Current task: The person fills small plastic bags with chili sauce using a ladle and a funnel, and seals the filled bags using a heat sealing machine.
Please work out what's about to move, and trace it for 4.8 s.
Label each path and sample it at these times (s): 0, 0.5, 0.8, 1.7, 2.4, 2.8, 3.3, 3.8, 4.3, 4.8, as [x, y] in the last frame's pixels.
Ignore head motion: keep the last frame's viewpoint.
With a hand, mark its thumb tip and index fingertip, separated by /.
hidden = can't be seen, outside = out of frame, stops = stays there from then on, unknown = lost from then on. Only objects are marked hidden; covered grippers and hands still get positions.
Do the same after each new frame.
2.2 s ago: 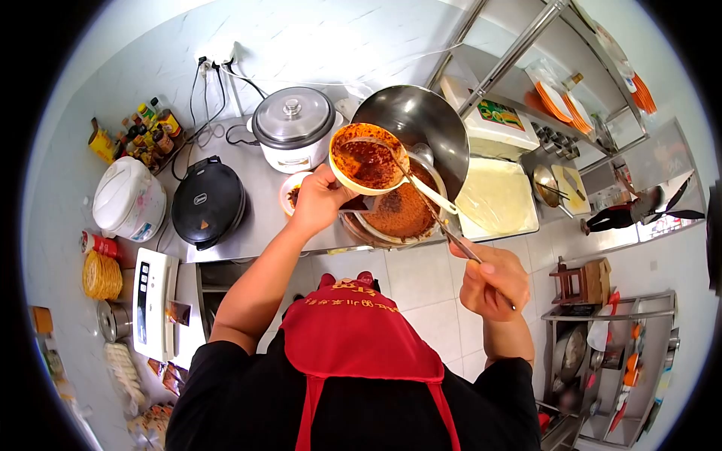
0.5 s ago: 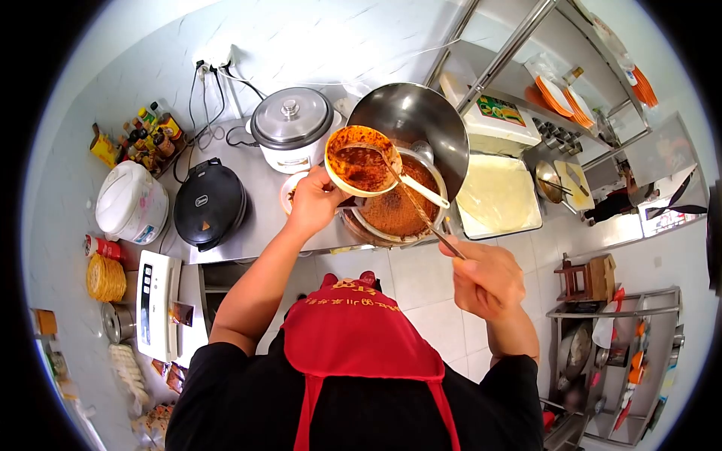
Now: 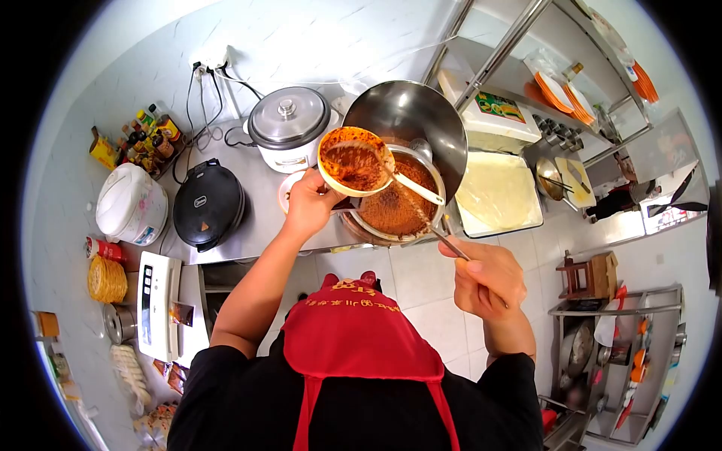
white plastic funnel with handle: [355, 161] [341, 170] [311, 187] [266, 214] [201, 202] [194, 198] [198, 188] [200, 183] [220, 167] [251, 159]
metal ladle: [397, 185] [447, 179] [432, 198] [436, 207] stops
small bag of chili sauce: [345, 203] [333, 209] hidden hidden [223, 229] [218, 232] [220, 221] [235, 211] [241, 202] [227, 203]
left hand: [345, 189]/[346, 176] [334, 195]/[334, 188] [306, 216]/[305, 207] [273, 237]/[273, 226] [221, 225]/[223, 225] [213, 220]/[216, 218] [216, 216]/[222, 205] [225, 206]/[230, 198] [230, 200]/[235, 193] [220, 203]/[223, 196]
right hand: [452, 258]/[467, 258] [512, 209]/[508, 208] [467, 216]/[468, 214] [338, 228]/[340, 216] [224, 227]/[238, 227] [213, 222]/[227, 216] [215, 207]/[228, 208] [221, 189]/[242, 196] [241, 181]/[261, 191] [280, 173]/[283, 191]

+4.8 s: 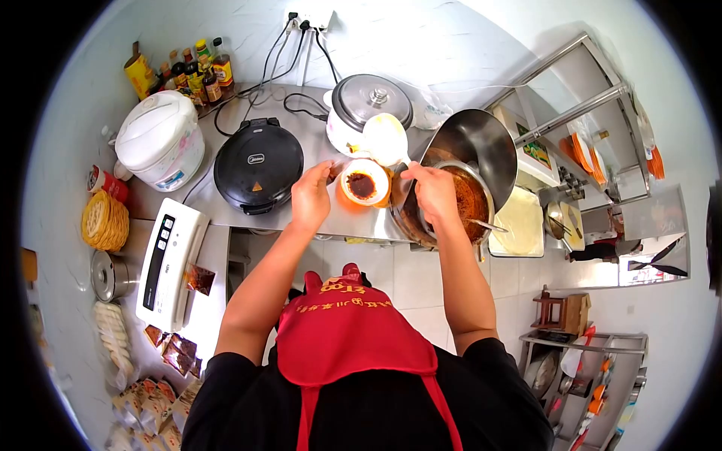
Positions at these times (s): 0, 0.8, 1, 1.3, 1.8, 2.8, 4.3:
white plastic funnel with handle: [384, 139] [365, 180] [365, 180] [363, 183] [356, 182] stops
small bag of chili sauce: [334, 171] [274, 209] [270, 217] [264, 232] [230, 243] [194, 332] [206, 419]
small bag of chili sauce: hidden hidden hidden hidden [183, 346] [183, 346] [151, 351]
left hand: [326, 169]/[330, 162] [262, 211]/[269, 202] [257, 220]/[264, 210] [249, 229]/[260, 218] [212, 241]/[222, 228] [193, 347]/[192, 338] [214, 433]/[214, 428]
right hand: [413, 164]/[407, 180] [372, 198]/[364, 203] [371, 199]/[364, 206] [371, 196]/[366, 210] [257, 224]/[252, 209] [189, 310]/[193, 318] [177, 370]/[154, 353]

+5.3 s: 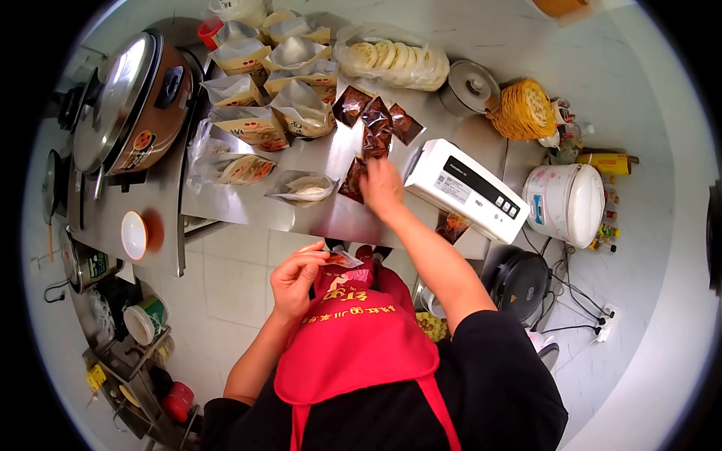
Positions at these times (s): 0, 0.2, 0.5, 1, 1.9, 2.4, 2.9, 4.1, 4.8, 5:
small bag of chili sauce: [342, 258] [343, 259] [346, 268] [390, 270] [466, 276] [465, 278] [473, 277] [438, 263] [459, 236] [455, 230]
white heat sealing machine: [467, 189] [467, 189] [467, 189] [467, 189] [472, 191] [475, 193] [489, 200] [475, 193] stops
small bag of chili sauce: [354, 182] [357, 174] [355, 148] stops
left hand: [316, 263]/[324, 263] [318, 264]/[323, 265] [319, 273]/[326, 273] [364, 269]/[371, 270] [451, 278]/[455, 276] [453, 279]/[456, 277] [461, 276]/[464, 276] [430, 261]/[435, 262] [458, 222]/[456, 225] [453, 214]/[449, 217]
right hand: [365, 178]/[370, 164] [358, 188]/[365, 180] [355, 160]/[359, 155] [458, 245]/[462, 241] [489, 222]/[495, 174] [522, 176]/[519, 178] [544, 194]/[549, 197] [446, 266]/[441, 254] [475, 231]/[470, 235] [471, 224]/[468, 230]

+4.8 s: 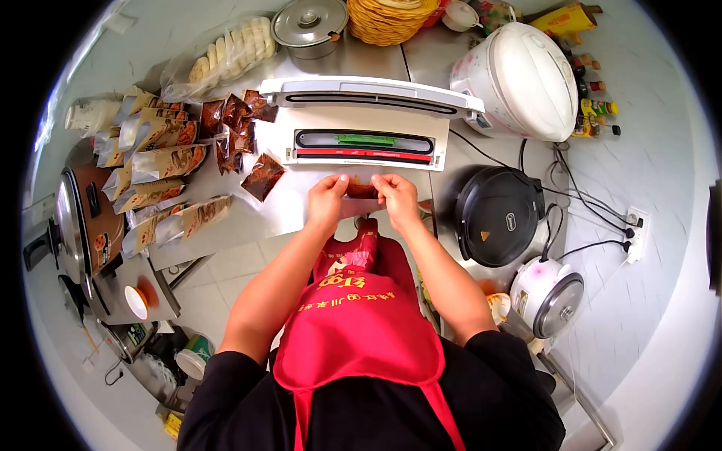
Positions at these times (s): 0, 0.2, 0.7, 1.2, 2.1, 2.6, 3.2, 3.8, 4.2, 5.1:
left hand: [346, 176]/[351, 178] [346, 166]/[348, 171] [359, 187]/[338, 173] [355, 195]/[341, 181] [354, 194]/[340, 179] [354, 195]/[340, 179] [355, 198]/[338, 178] [325, 312]/[331, 301] [370, 357]/[369, 347] outside
right hand: [375, 177]/[373, 183] [374, 168]/[375, 176] [376, 162]/[377, 169] [383, 168]/[385, 174] [396, 154]/[380, 128] [382, 148]/[368, 132] [403, 223]/[406, 214] [354, 362]/[353, 355] [364, 410]/[362, 406] outside

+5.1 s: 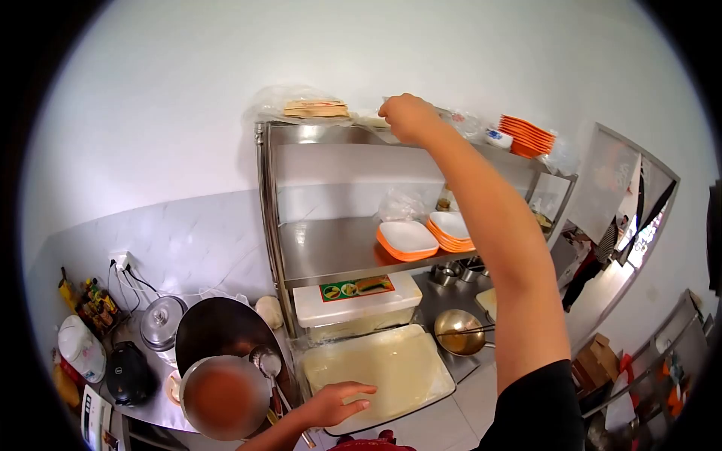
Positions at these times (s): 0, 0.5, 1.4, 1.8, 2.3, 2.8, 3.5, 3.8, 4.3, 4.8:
empty clear plastic bag: hidden [385, 128] [379, 124] [398, 133] [404, 266] [381, 283] [340, 404] outside [151, 427] [128, 407]
empty clear plastic bag: hidden hidden hidden hidden hidden [350, 263] [266, 383] [162, 444] [165, 408] [155, 398]
left hand: [367, 405]/[374, 391] [400, 379]/[402, 365] [409, 380]/[411, 362] [405, 312]/[398, 290] [397, 260]/[394, 263] [367, 274]/[365, 278] [260, 392]/[270, 394] [154, 439]/[165, 450] [162, 405]/[163, 409] [126, 400]/[130, 399]
right hand: [390, 120]/[383, 114] [385, 114]/[380, 112] [379, 112]/[377, 112] [428, 160]/[425, 157] [417, 283]/[426, 254] [373, 259]/[375, 256] [347, 376]/[349, 374] [318, 445]/[322, 443] [156, 427]/[158, 424] [128, 398]/[131, 398]

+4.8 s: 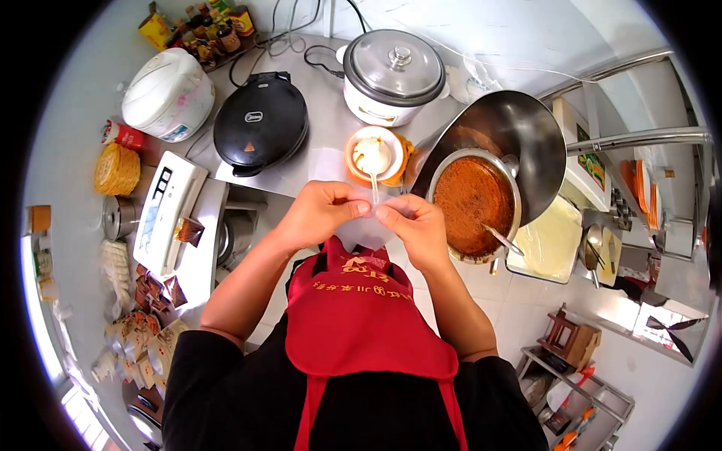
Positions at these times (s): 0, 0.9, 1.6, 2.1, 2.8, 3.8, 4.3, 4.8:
white plastic funnel with handle: [371, 156] [371, 156] [372, 157] [373, 156] [388, 142] [346, 160] [363, 203] [380, 201]
metal ladle: [500, 238] [500, 238] [500, 238] [500, 238] [500, 238] [500, 238] [508, 220] [492, 246]
empty clear plastic bag: [368, 227] [342, 219] [313, 165] [317, 166] [342, 150] hidden hidden hidden
left hand: [365, 211]/[366, 204] [338, 216]/[336, 215] [304, 190]/[299, 185] [305, 188]/[296, 184] [330, 167]/[320, 160] [331, 183]/[339, 174] [348, 219]/[360, 208] [370, 224]/[379, 208]
right hand: [381, 212]/[380, 208] [359, 217]/[354, 219] [379, 180]/[366, 187] [377, 183]/[369, 191] [397, 189]/[394, 196] [410, 230]/[424, 224] [523, 222]/[521, 220] [501, 256]/[501, 251]

